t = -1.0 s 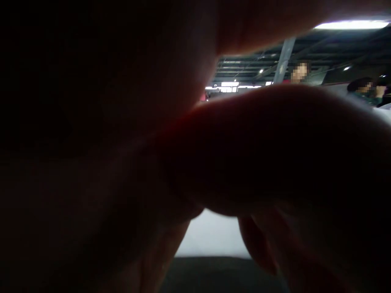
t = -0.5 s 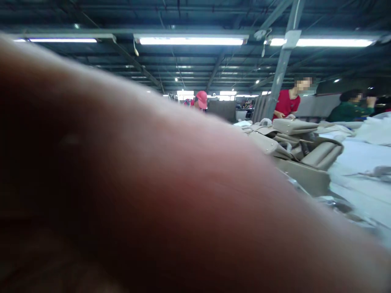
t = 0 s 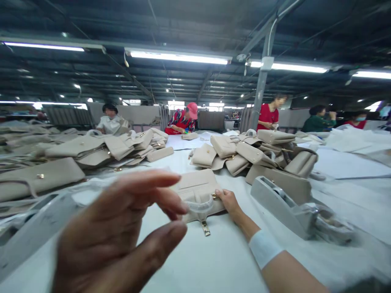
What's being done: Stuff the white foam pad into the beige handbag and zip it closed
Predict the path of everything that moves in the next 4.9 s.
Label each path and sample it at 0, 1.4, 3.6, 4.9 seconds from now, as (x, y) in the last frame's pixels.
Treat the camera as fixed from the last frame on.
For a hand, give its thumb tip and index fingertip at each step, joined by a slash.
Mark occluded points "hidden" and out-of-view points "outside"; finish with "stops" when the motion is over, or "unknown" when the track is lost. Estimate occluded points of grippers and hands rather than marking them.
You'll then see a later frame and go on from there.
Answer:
beige handbag: (199, 195) (193, 219) (191, 215) (205, 224)
white foam pad: (90, 194) (90, 194) (113, 213) (188, 212)
right hand: (215, 190)/(215, 196) (172, 232)/(166, 221) (182, 217)/(188, 221) (194, 199)/(189, 195)

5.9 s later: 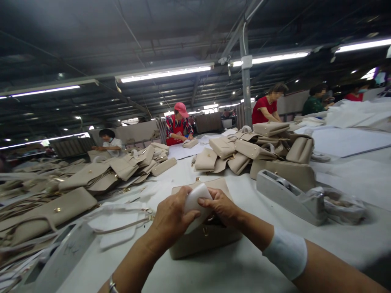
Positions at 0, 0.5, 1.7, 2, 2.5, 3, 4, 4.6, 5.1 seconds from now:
beige handbag: (205, 230) (204, 224) (207, 225) (207, 230) (206, 231) (199, 233) (203, 236) (202, 239) (202, 243)
white foam pad: (199, 205) (204, 185) (207, 189) (201, 206) (203, 216) (193, 224) (201, 236) (203, 231) (205, 229)
left hand: (195, 212)/(192, 194) (194, 227)/(196, 223) (186, 234)/(197, 231) (182, 248)/(196, 242) (179, 247)/(193, 244) (187, 247)/(199, 241) (190, 253)/(201, 238) (183, 228)/(185, 225) (186, 226)/(186, 231)
right hand: (199, 201)/(195, 197) (213, 182)/(211, 179) (218, 181)/(214, 181) (210, 205)/(208, 197) (220, 215)/(216, 209) (204, 233)/(198, 222) (207, 236)/(202, 237) (214, 229)/(205, 231) (217, 230)/(207, 232)

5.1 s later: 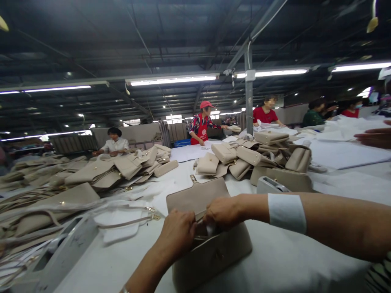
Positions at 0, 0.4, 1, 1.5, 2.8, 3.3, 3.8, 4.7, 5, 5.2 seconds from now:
beige handbag: (210, 238) (210, 243) (210, 249) (209, 247) (210, 243) (209, 245) (207, 244) (208, 242) (206, 246) (205, 244)
white foam pad: (210, 227) (216, 230) (210, 229) (209, 221) (199, 233) (199, 233) (201, 243) (195, 242) (195, 243) (191, 242)
left hand: (193, 222)/(193, 228) (195, 225)/(195, 232) (195, 224)/(195, 230) (196, 225)/(195, 231) (189, 224)/(194, 230) (191, 224)/(197, 227) (187, 233)/(198, 222) (187, 243)/(182, 247) (186, 245)/(183, 245) (184, 248)/(186, 238)
right hand: (222, 228)/(212, 230) (215, 223)/(220, 223) (219, 250)/(223, 248) (209, 236)/(218, 236) (208, 243)/(208, 244) (212, 241)/(208, 247) (211, 252)/(208, 253) (204, 248)/(205, 247) (191, 247)/(192, 245) (204, 245)/(201, 248)

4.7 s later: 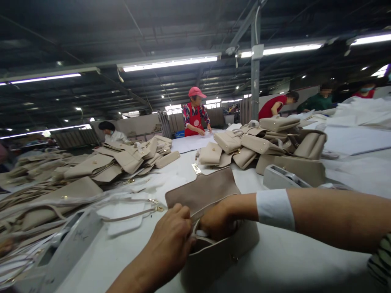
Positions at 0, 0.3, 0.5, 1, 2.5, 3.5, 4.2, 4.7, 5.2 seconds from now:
beige handbag: (215, 234) (213, 239) (212, 237) (208, 229) (221, 220) (225, 210) (228, 196) (221, 205) (221, 215)
white foam pad: (201, 234) (201, 235) (196, 235) (203, 222) hidden hidden hidden (199, 205) (199, 205)
left hand: (192, 238)/(188, 242) (192, 239)/(188, 239) (190, 242)/(191, 232) (192, 231)/(190, 238) (230, 210)/(227, 220) (234, 202)/(231, 208) (246, 201)/(242, 203) (240, 192)/(234, 196) (234, 191)/(231, 191)
right hand: (211, 240)/(212, 239) (197, 239)/(198, 237) (210, 237)/(208, 241) (213, 228)/(214, 224) (251, 206)/(242, 208) (248, 200)/(244, 200) (250, 188)/(247, 189) (244, 195)/(239, 193) (241, 200)/(236, 199)

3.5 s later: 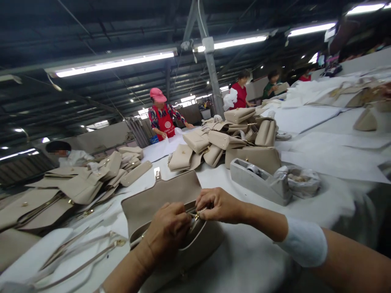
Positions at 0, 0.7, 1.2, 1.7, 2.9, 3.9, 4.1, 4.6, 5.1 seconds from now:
beige handbag: (177, 236) (182, 216) (174, 230) (176, 241) (169, 246) (172, 254) (169, 261) (168, 264) (158, 273)
left hand: (191, 221)/(189, 228) (202, 216)/(201, 217) (196, 206)/(192, 211) (187, 208)/(188, 207) (140, 235)/(142, 239) (128, 240)/(127, 250) (122, 249)/(118, 264) (107, 256)/(108, 272) outside/(114, 283)
right hand: (202, 216)/(198, 217) (209, 197)/(206, 198) (198, 210)/(195, 207) (198, 216)/(194, 214) (201, 231)/(206, 232) (155, 258)/(166, 243) (154, 269)/(162, 252) (159, 279)/(165, 266) outside/(161, 283)

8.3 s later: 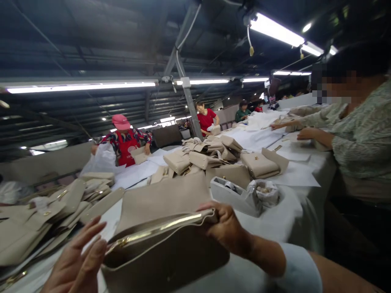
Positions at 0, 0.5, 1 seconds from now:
beige handbag: (166, 240) (221, 158) hidden
right hand: (195, 233)/(194, 215) (225, 157)/(227, 160) (194, 194)/(196, 190)

